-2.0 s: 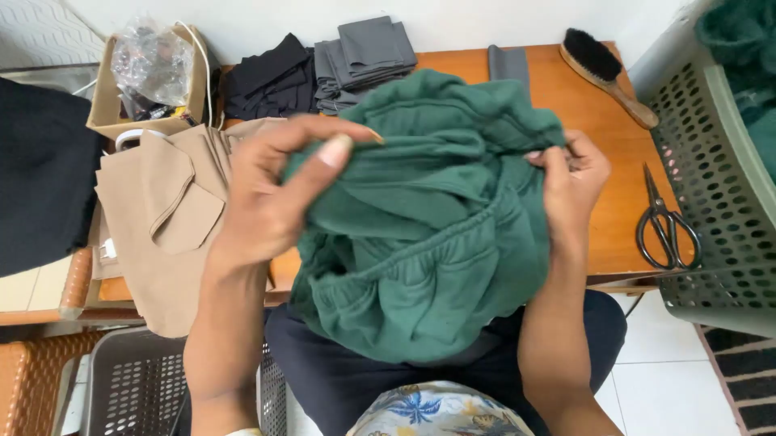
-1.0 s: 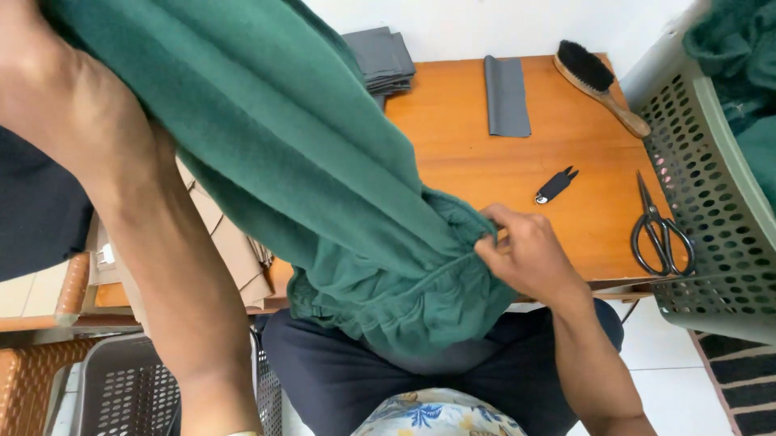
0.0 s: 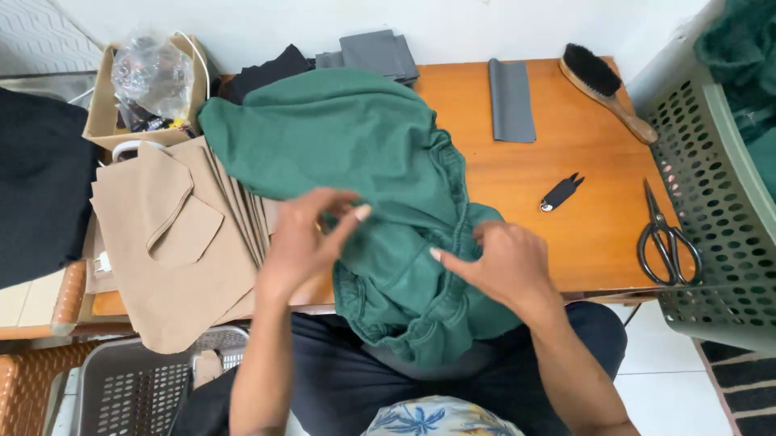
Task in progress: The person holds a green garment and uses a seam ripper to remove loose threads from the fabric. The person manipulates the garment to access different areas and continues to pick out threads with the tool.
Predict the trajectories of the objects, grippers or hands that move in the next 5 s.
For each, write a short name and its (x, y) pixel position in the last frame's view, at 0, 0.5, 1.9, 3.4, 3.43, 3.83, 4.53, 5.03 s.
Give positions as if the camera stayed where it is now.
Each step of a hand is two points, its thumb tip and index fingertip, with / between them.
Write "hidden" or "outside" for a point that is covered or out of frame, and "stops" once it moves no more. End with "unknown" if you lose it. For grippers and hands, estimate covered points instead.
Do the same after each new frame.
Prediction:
green shorts: (376, 200) (375, 209) (404, 200) (378, 180) (379, 180) (382, 182) (380, 176) (424, 192)
left hand: (360, 215)/(362, 199) (482, 314)/(463, 293) (206, 204)/(217, 151) (190, 69)/(142, 45) (205, 79)/(149, 55) (264, 165)/(261, 169) (113, 80)/(142, 47) (292, 202)/(290, 225)
right hand: (447, 253)/(479, 239) (486, 276)/(477, 272) (628, 108)/(643, 125) (535, 204)/(546, 182) (526, 202)/(542, 179) (491, 157)/(492, 162) (636, 147)/(620, 162) (624, 135)/(605, 122)

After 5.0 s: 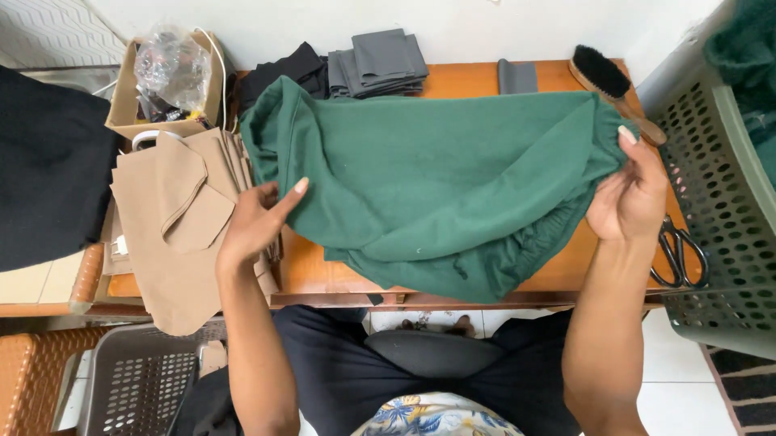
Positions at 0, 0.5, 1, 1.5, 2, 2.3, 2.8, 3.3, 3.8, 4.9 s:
green shorts: (430, 182) (405, 186) (427, 189) (418, 185) (415, 183) (410, 184) (411, 197) (411, 212) (409, 211) (408, 200)
black thread snips: (561, 187) (561, 187) (561, 187) (561, 187) (561, 187) hidden hidden hidden (579, 191) (567, 125)
left hand: (303, 189)/(299, 211) (134, 152)/(152, 110) (352, 215)/(337, 162) (286, 201)/(251, 161) (395, 238)/(390, 212) (447, 253)/(453, 241) (454, 270)/(453, 263) (463, 276)/(463, 270) (439, 254)/(439, 250) (440, 253)/(439, 249)
right hand: (630, 130)/(612, 117) (669, 121)/(650, 120) (586, 153)/(609, 141) (496, 242)/(476, 194) (479, 225)/(465, 208) (470, 242)/(454, 227) (472, 268)/(478, 266) (473, 272)/(478, 257) (577, 194)/(577, 202) (529, 137)/(527, 140)

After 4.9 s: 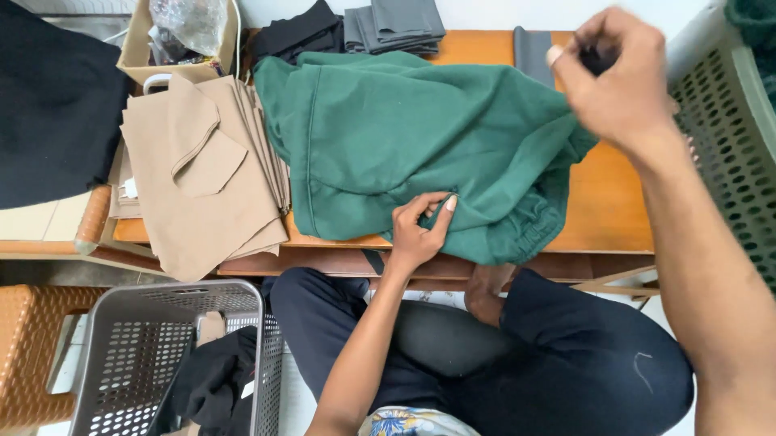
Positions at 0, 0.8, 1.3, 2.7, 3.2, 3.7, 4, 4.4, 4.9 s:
green shorts: (424, 148) (446, 149) (434, 133) (413, 108) (417, 107) stops
black thread snips: (595, 57) (503, 182) (546, 157) hidden hidden hidden hidden hidden hidden
left hand: (453, 203)/(452, 199) (464, 196)/(469, 181) (477, 176)/(487, 167) (459, 157)/(460, 151) (466, 163)/(467, 155) stops
right hand: (554, 75)/(552, 76) (461, 198)/(459, 184) (489, 160)/(487, 160) (489, 165)/(478, 147) (490, 167)/(482, 155) (488, 170)/(480, 157) stops

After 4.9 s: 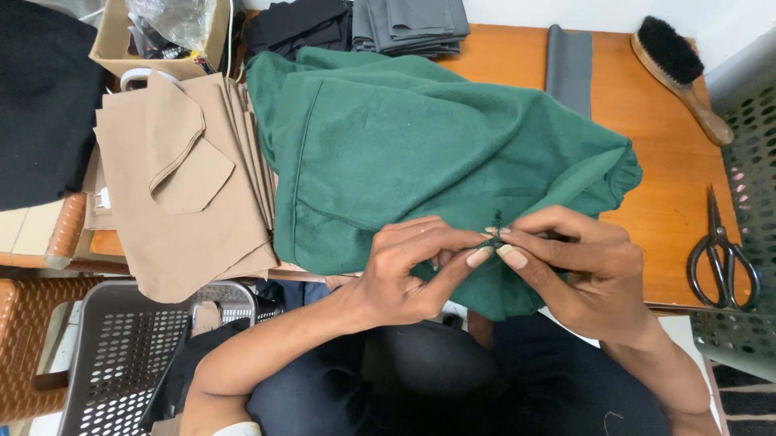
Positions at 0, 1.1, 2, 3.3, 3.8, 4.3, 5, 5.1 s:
green shorts: (434, 167) (436, 176) (452, 183) (448, 195) (448, 188) (445, 184) (437, 186) (436, 182)
black thread snips: hidden (567, 236) (621, 292) (675, 204) (645, 162) (627, 140) (614, 136) (615, 132)
left hand: (483, 252)/(487, 237) (472, 320)/(483, 316) (465, 258)/(458, 255) (419, 232)/(416, 200) (413, 196)/(413, 193) (413, 194)/(413, 188) (411, 196)/(404, 185) (410, 196)/(403, 186)
right hand: (507, 250)/(500, 238) (497, 239)/(501, 226) (561, 340)/(559, 333) (602, 183)/(616, 185) (590, 136)/(593, 147) (579, 121)/(579, 135) (559, 114)/(560, 129) (555, 113)/(558, 126)

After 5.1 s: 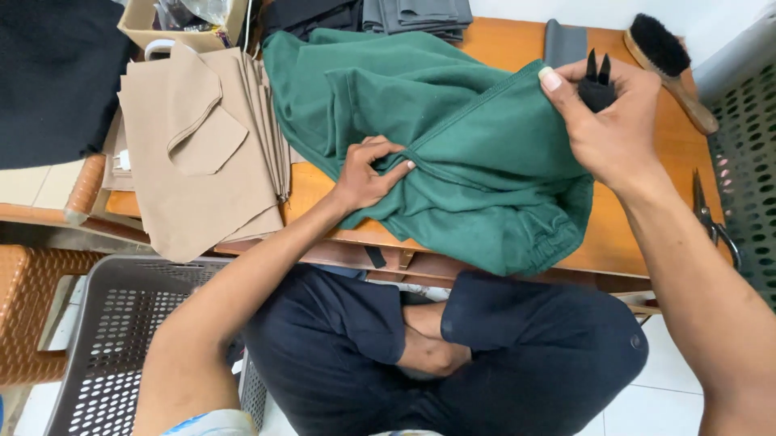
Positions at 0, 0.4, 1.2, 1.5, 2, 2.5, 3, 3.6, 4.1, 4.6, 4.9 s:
green shorts: (436, 145) (433, 143) (454, 118) (460, 101) (450, 70) (452, 87) (458, 48) (452, 63) (454, 68) (452, 76) (459, 62)
black thread snips: (595, 90) (562, 67) (535, 108) (602, 71) (631, 19) outside (620, 12) outside (643, 6) outside outside
left hand: (412, 164)/(405, 155) (406, 164)/(398, 155) (471, 177)/(438, 96) (405, 46)/outside outside (521, 26)/(532, 3) outside outside/(480, 20) (498, 9)/(490, 39) (493, 32)/(491, 38) outside/(511, 6)
right hand: (543, 74)/(546, 88) (515, 53)/(522, 65) (476, 99)/(476, 96) (553, 28)/outside (576, 22)/(573, 41) outside (538, 58)/(533, 12) outside (540, 11)/outside outside outside

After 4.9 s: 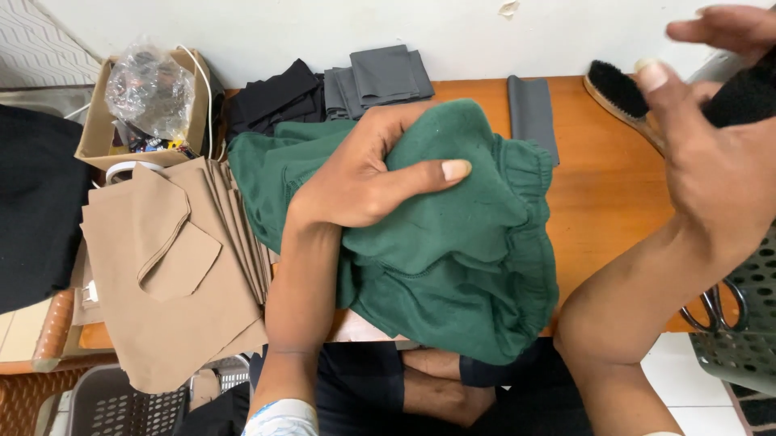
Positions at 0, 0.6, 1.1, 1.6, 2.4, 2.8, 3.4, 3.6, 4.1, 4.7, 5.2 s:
green shorts: (424, 230) (418, 231) (413, 227) (415, 218) (427, 218) (433, 219) (433, 217) (431, 217) (424, 245) (427, 246) (430, 240)
black thread snips: (742, 99) (547, 225) (590, 211) (599, 183) (613, 143) (611, 148) (669, 149) (658, 149) (661, 186) (723, 178) (678, 171)
left hand: (463, 158)/(470, 164) (463, 135)/(439, 172) (463, 138)/(461, 173) (439, 105)/(434, 147) (435, 141)/(406, 159) (434, 149)/(408, 165) (432, 134)/(391, 152) (426, 146)/(411, 125) (528, 236)/(543, 180) (534, 216)/(538, 186) (505, 206)/(515, 208)
right hand: (633, 68)/(696, 36) (478, 231)/(468, 229) (526, 230)/(523, 219) (707, 49)/(727, 33) (536, 145)/(544, 145) (529, 169)/(526, 135) (585, 140)/(577, 142) (569, 138)/(569, 139) (566, 166)/(575, 169) (644, 122)/(649, 132) (710, 206)/(621, 104)

